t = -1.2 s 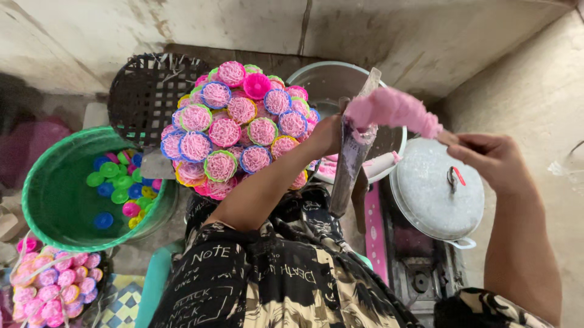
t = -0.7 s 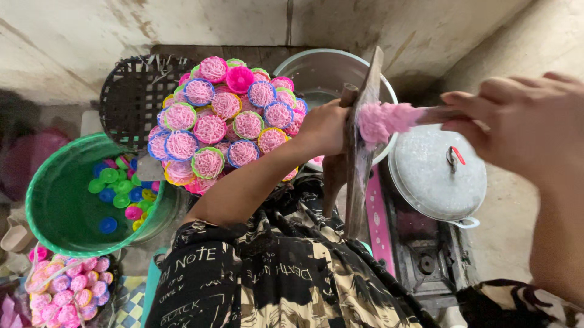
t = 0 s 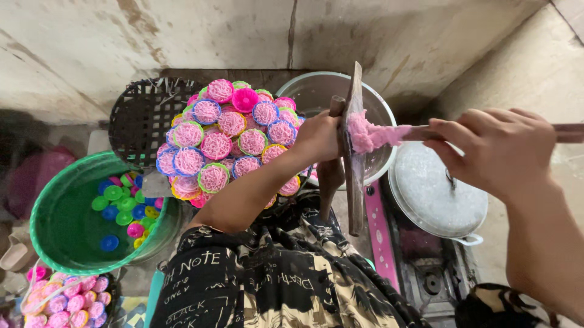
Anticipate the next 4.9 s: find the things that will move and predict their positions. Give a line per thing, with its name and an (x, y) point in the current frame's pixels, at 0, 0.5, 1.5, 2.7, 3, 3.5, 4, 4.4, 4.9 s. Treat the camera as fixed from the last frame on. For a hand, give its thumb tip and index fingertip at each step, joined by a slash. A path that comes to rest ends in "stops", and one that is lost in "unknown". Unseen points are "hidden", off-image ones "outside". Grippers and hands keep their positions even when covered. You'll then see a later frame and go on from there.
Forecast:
wooden spatula stick: (447, 133) (446, 112) (444, 112) (370, 135) (384, 106) (386, 125) (347, 161) stops
wooden dough press with metal barrel: (352, 141) (327, 125) (315, 108) (323, 114) (319, 105) (298, 86) (171, 51) (212, 135) (220, 123)
wooden-handled press plunger: (331, 150) (331, 150) (331, 150) (331, 150) (331, 150) (331, 150) (273, 114) (89, 149) hidden
lump of pink dough: (367, 134) (337, 109) (320, 89) (331, 103) (350, 73) (360, 106) hidden hidden hidden
left hand: (347, 139)/(344, 127) (321, 121)/(319, 116) (321, 115)/(321, 107) (319, 102)/(318, 97) (319, 110)/(319, 92) (314, 101)/(318, 86) (233, 71)/(224, 39) (233, 156)/(232, 104) (225, 146)/(224, 121)
right hand: (429, 133)/(441, 129) (455, 126)/(472, 113) (451, 122)/(461, 114) (380, 146)/(388, 135) (390, 125)/(397, 116) (393, 138)/(397, 134) (335, 133)/(334, 122) (323, 146)/(317, 108) (263, 167)/(254, 95)

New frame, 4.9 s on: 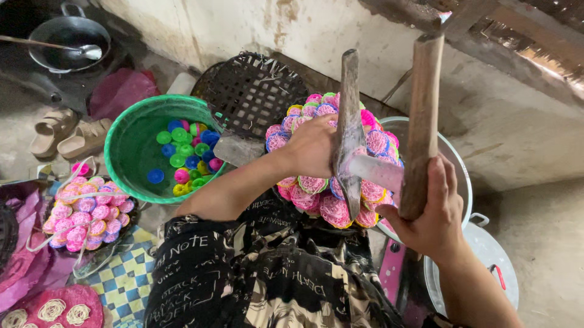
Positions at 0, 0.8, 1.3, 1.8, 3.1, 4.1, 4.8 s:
wooden dough press with metal barrel: (349, 146) (378, 154) (398, 108) (384, 105) (389, 85) (187, 167) (238, 130)
wooden-handled press plunger: (420, 146) (470, 126) (438, 90) (414, 92) (415, 80) (201, 159) (265, 146)
left hand: (341, 166)/(353, 146) (420, 69)/(472, 7) (396, 16)/(430, 17) (361, 19)/(375, 45) outside/(382, 13) (192, 178)/(185, 168) (253, 156)/(249, 140)
right hand: (380, 207)/(439, 159) (455, 200)/(386, 175) (468, 140)/(411, 145) (438, 138)/(409, 138) (416, 132)/(406, 118) (439, 254)/(426, 244) (297, 256)/(291, 206)

